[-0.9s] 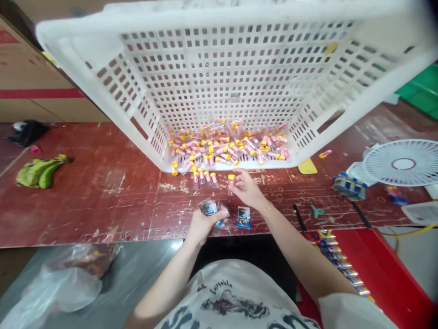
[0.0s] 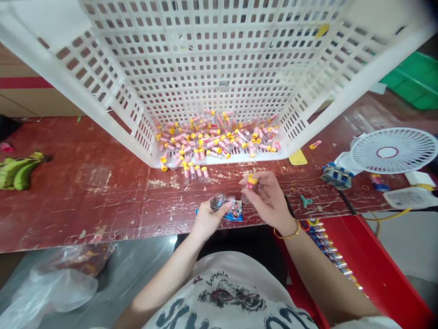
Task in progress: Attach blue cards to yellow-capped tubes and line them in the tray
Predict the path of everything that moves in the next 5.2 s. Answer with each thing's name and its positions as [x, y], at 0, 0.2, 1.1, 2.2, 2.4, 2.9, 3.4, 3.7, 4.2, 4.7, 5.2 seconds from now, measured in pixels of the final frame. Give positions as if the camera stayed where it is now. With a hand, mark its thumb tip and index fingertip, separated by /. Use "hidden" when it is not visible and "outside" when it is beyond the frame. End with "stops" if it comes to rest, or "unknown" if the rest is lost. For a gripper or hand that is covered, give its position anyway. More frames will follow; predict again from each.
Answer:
stack of blue cards: [221, 204] [222, 206] [223, 203] [241, 202] [251, 212] [279, 232] [262, 221] [225, 204] [219, 200] [226, 200] [232, 196]
yellow-capped pink tube: [250, 185] [249, 195] [245, 188] [261, 208] [327, 233] outside hidden hidden hidden hidden hidden
yellow-capped pink tube: hidden hidden hidden hidden hidden hidden hidden hidden [244, 171] [241, 186] [242, 201]
left hand: [234, 203]/[234, 201] [237, 207]/[236, 205] [238, 202]/[237, 199] [253, 197]/[256, 201] [264, 211]/[258, 207] [288, 239]/[280, 243] [276, 231]/[267, 225] [239, 206]/[235, 205] [235, 203]/[231, 202] [241, 204]/[237, 201] [247, 194]/[248, 198]
right hand: [246, 191]/[252, 184] [234, 201]/[249, 192] [245, 180]/[252, 181] [252, 221]/[267, 199] [315, 240]/[335, 227] outside [388, 280]/[409, 277] [247, 172]/[246, 167] [250, 170]/[251, 164] [247, 182]/[250, 182] [234, 222]/[243, 191]

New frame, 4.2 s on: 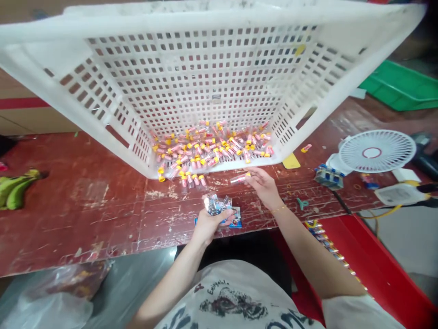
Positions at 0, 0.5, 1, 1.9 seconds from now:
stack of blue cards: [218, 207] [225, 208] [230, 203] [236, 202]
yellow-capped pink tube: [241, 178] [238, 192] [241, 208] [248, 213]
left hand: [233, 210]/[230, 209] [239, 211]/[236, 208] [245, 200]/[246, 204] [256, 211]/[253, 210]
right hand: [246, 177]/[247, 171] [244, 189]/[247, 188] [234, 229]/[241, 198] [239, 228]/[246, 202]

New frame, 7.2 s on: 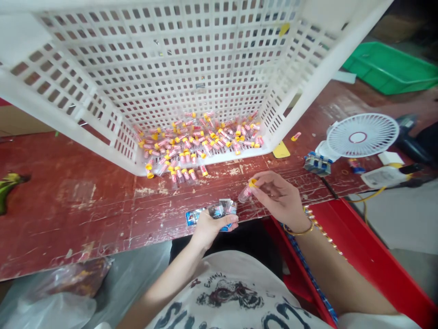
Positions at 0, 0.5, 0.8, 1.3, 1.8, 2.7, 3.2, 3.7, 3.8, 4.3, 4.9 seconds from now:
stack of blue cards: [224, 214] [225, 217] [226, 218] [228, 215] [239, 206] [237, 224] [236, 231] [168, 210] [154, 205] [182, 198] [215, 208]
yellow-capped pink tube: [247, 190] [240, 194] [238, 202] [234, 207] [258, 195] [333, 221] [309, 207] hidden hidden hidden hidden
yellow-capped pink tube: hidden hidden hidden hidden hidden hidden hidden hidden hidden [205, 170] [233, 179]
left hand: [239, 217]/[234, 217] [241, 222]/[236, 219] [244, 223]/[236, 219] [237, 197]/[241, 202] [255, 197]/[256, 199] unknown
right hand: [255, 191]/[257, 188] [244, 188]/[248, 188] [245, 198]/[245, 197] [240, 199]/[239, 196] [244, 211]/[256, 186] [315, 221]/[333, 219] [303, 208]/[319, 204] [255, 157]/[255, 154] [235, 150]/[235, 148] [204, 174]/[206, 167] [240, 175]/[248, 171]

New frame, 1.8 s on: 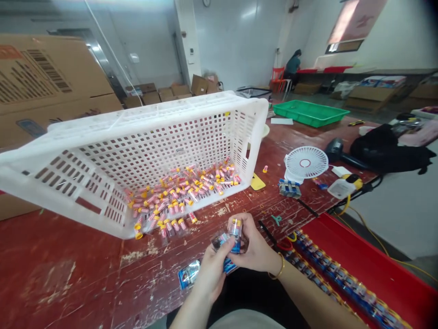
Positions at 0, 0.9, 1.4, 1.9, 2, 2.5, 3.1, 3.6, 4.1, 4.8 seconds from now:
stack of blue cards: [222, 249] [230, 271] [233, 281] [159, 272] [144, 271] [173, 254] [205, 257] [207, 253] [207, 255] [208, 245]
yellow-capped pink tube: [235, 234] [325, 244] [303, 233] hidden hidden hidden hidden hidden hidden hidden
yellow-capped pink tube: hidden hidden hidden hidden hidden [194, 218] [214, 223] [221, 224] [216, 233] [219, 242]
right hand: [230, 254]/[233, 225] [311, 248]/[326, 241] [299, 236]/[311, 227] [234, 196]/[234, 194] [216, 194]/[216, 192] [194, 222]/[195, 215] [217, 219]/[224, 213] [224, 225]/[228, 221] [217, 227]/[223, 224] [216, 261]/[219, 229]

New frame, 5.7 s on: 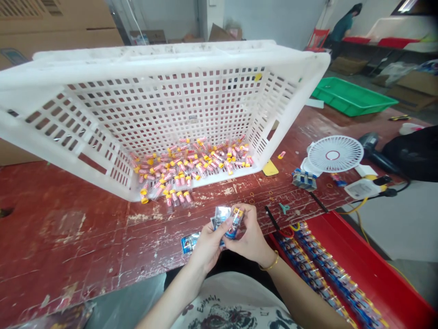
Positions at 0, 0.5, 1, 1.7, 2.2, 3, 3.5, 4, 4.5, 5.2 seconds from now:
stack of blue cards: [221, 218] [232, 240] [237, 267] [173, 247] [185, 235] [198, 237] [199, 237] [203, 234] [215, 267] [213, 240]
yellow-capped pink tube: [235, 222] [317, 238] [308, 230] hidden hidden hidden hidden hidden hidden hidden
yellow-capped pink tube: hidden hidden hidden [187, 202] [204, 206] [204, 216] [211, 224] [214, 226] [268, 221] [310, 237]
left hand: [233, 220]/[233, 220] [241, 236]/[241, 236] [240, 257]/[244, 264] [179, 235]/[183, 236] [189, 226]/[193, 226] [202, 221]/[208, 221] [210, 221]/[215, 225] [214, 225]/[215, 228] [223, 254]/[229, 251] [226, 237]/[224, 236]
right hand: [226, 236]/[236, 211] [298, 237]/[320, 231] [298, 231]/[312, 225] [191, 208]/[188, 203] [203, 210]/[210, 198] [205, 214]/[210, 209] [206, 242]/[210, 216] [207, 242]/[214, 217] [244, 232]/[258, 212] [306, 238]/[323, 233]

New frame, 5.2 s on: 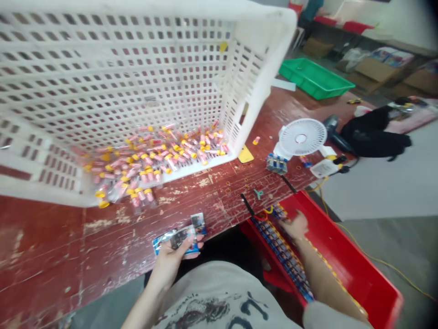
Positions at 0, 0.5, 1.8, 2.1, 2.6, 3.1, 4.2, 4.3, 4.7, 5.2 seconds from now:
stack of blue cards: [183, 241] [150, 248] [160, 240] [161, 238] [169, 241] [172, 236] [176, 237] [175, 235] [175, 236] [168, 228]
yellow-capped pink tube: hidden [148, 202] [167, 220] [174, 229] [178, 224] [186, 212] [195, 206] [195, 208] [184, 212] [179, 227]
left hand: [197, 236]/[197, 233] [160, 241]/[163, 235] [173, 236]/[177, 234] [172, 222]/[182, 221] [176, 218]/[187, 219] [174, 218]/[184, 220] [183, 229]/[191, 230] [182, 228]/[191, 228] [189, 238]/[190, 233] [181, 219]/[191, 220]
right hand: [278, 219]/[293, 212] [152, 203]/[149, 201] [169, 222]/[173, 212] [167, 261]/[173, 217] [173, 243]/[182, 217] [182, 214]/[192, 205] [192, 194]/[199, 197] [190, 195]/[196, 200] [183, 212]/[192, 204] [173, 250]/[179, 216]

